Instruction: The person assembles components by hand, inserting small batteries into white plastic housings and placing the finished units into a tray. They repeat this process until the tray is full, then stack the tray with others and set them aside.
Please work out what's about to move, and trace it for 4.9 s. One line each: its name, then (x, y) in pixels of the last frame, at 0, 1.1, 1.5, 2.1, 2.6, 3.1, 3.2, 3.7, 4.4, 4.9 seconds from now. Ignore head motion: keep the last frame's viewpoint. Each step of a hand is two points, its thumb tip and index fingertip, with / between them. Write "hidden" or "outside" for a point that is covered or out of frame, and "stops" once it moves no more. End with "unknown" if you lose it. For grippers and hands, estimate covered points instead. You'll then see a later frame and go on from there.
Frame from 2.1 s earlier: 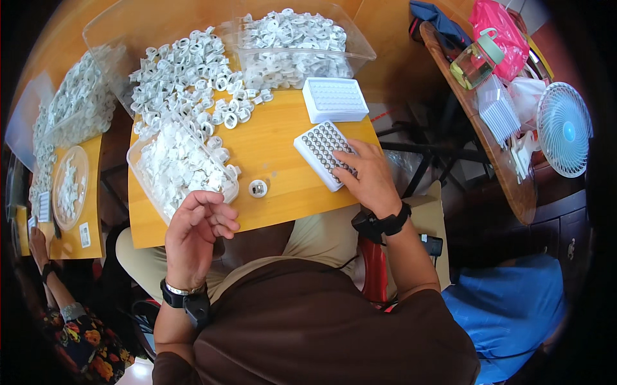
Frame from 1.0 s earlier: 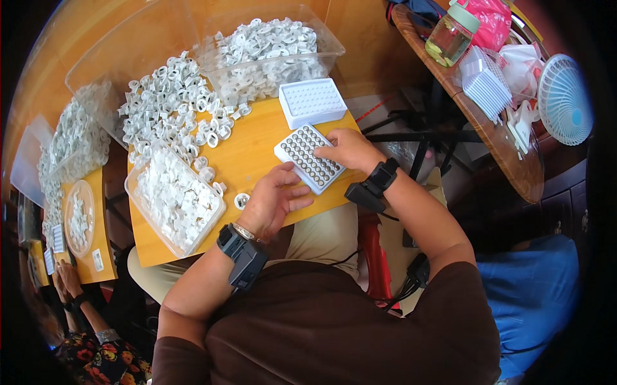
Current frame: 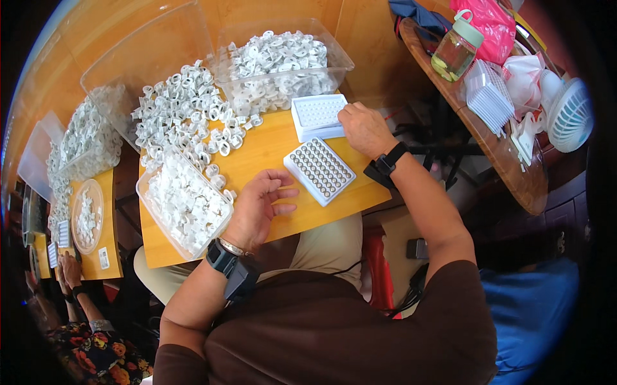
stack of white trays filled with button batteries: (320, 170) (320, 170) (320, 170) (320, 170) (320, 170) (325, 176) (325, 176) (335, 188) (347, 190) (358, 215)
white plastic tray with green mark: (320, 112) (319, 103) (329, 76) (322, 155) (321, 164) (317, 166) (317, 166) (326, 179) (332, 187) (348, 214)
left hand: (275, 181)/(287, 175) (267, 179)/(280, 177) (260, 152)/(275, 149) (293, 143)/(297, 140) (291, 153)/(289, 147) (285, 156)/(286, 152) (287, 156)/(287, 152) (296, 171)/(293, 166) (320, 174)/(317, 148) (338, 204)/(337, 174)
right hand: (346, 122)/(347, 122) (349, 98)/(349, 98) (362, 78)/(363, 77) (352, 147)/(351, 147) (343, 160)/(346, 159) (338, 164)/(341, 161) (339, 163)/(341, 162) (349, 176)/(350, 171) (358, 208)/(341, 211) (354, 224)/(344, 212)

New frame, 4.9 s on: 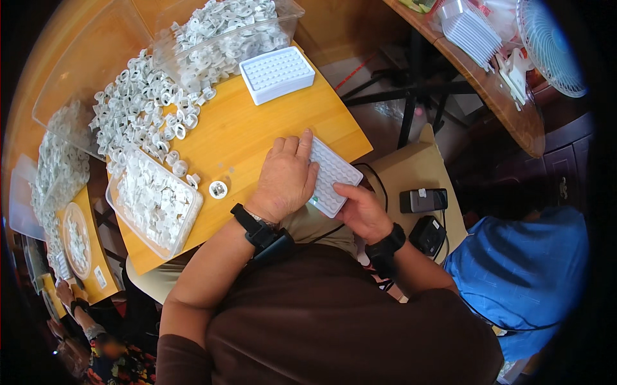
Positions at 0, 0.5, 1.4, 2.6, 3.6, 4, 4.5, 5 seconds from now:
stack of white trays filled with button batteries: (327, 178) (328, 181) (325, 173) (303, 131) (274, 118) (248, 137) (253, 143) (268, 145)
white plastic tray with green mark: (327, 175) (328, 178) (326, 169) (304, 127) hidden hidden hidden hidden
white plastic tray: hidden hidden hidden hidden hidden (257, 128) (256, 138) (269, 140)
left hand: (313, 166)/(305, 132) (314, 170)/(307, 136) (312, 185)/(305, 162) (297, 139)/(281, 118) (262, 124)/(258, 113) (232, 134)/(254, 116) (239, 132)/(258, 121) (258, 141)/(258, 139)
right hand: (335, 185)/(323, 173) (336, 187)/(327, 170) (337, 174)/(330, 157) (309, 137)/(310, 117) (281, 142)/(288, 117) (274, 157)/(263, 135) (273, 156)/(261, 143) (282, 164)/(272, 148)

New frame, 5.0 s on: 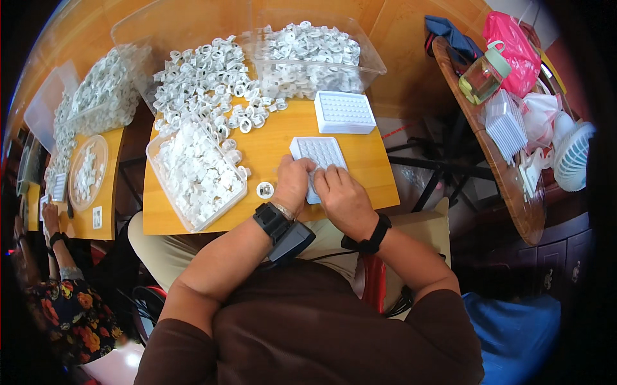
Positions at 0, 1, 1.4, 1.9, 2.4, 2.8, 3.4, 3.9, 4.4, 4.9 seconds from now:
white plastic tray: (320, 166) (325, 161) (326, 161) (328, 160) (363, 111) (376, 91) (339, 108) (344, 112) stops
left hand: (310, 163)/(308, 161) (305, 162)/(300, 160) (279, 167)/(284, 152) (118, 188)/(124, 172) (123, 202)/(125, 194) (140, 207)/(142, 201) (144, 207)/(146, 201) (141, 209)/(142, 205) (142, 209)/(143, 203) (150, 206)/(146, 198)
right hand: (326, 189)/(323, 173) (331, 188)/(327, 169) (341, 197)/(335, 181) (349, 187)/(348, 184) (395, 125)/(392, 127) (381, 106)/(384, 107) (341, 105)/(340, 98) (356, 134)/(350, 123) (361, 130)/(356, 121) (333, 161)/(329, 144)

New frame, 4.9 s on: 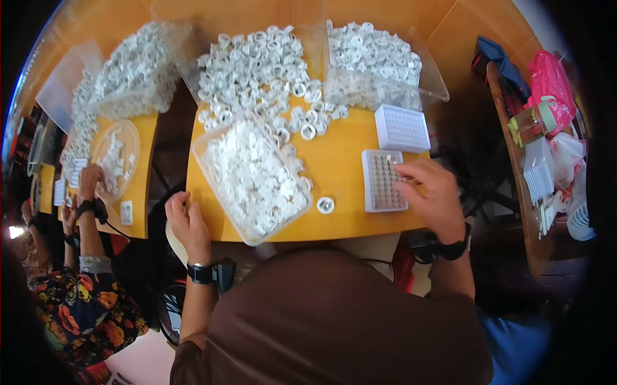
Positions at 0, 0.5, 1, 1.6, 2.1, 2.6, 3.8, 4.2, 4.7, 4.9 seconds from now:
round white plastic housing: (326, 205) (328, 203) (345, 207) (337, 204) (315, 208) (322, 208) (308, 187) (329, 200) (332, 210) (326, 218)
left hand: (192, 207)/(188, 198) (188, 221)/(187, 206) (300, 202)/(310, 183) (317, 200)/(332, 193) (304, 199)/(316, 193) (306, 201)/(322, 193) (285, 186)/(298, 172) (307, 199)/(315, 185) (313, 203)/(325, 193) (309, 214)/(319, 202)
right hand: (400, 190)/(399, 173) (329, 212)/(332, 197) (343, 217)/(344, 191) (330, 215)/(343, 190) (324, 224)/(325, 196) (328, 216)/(335, 198) (374, 211)/(385, 192) (327, 211)/(337, 189) (334, 224)/(327, 197) (326, 227)/(324, 205)

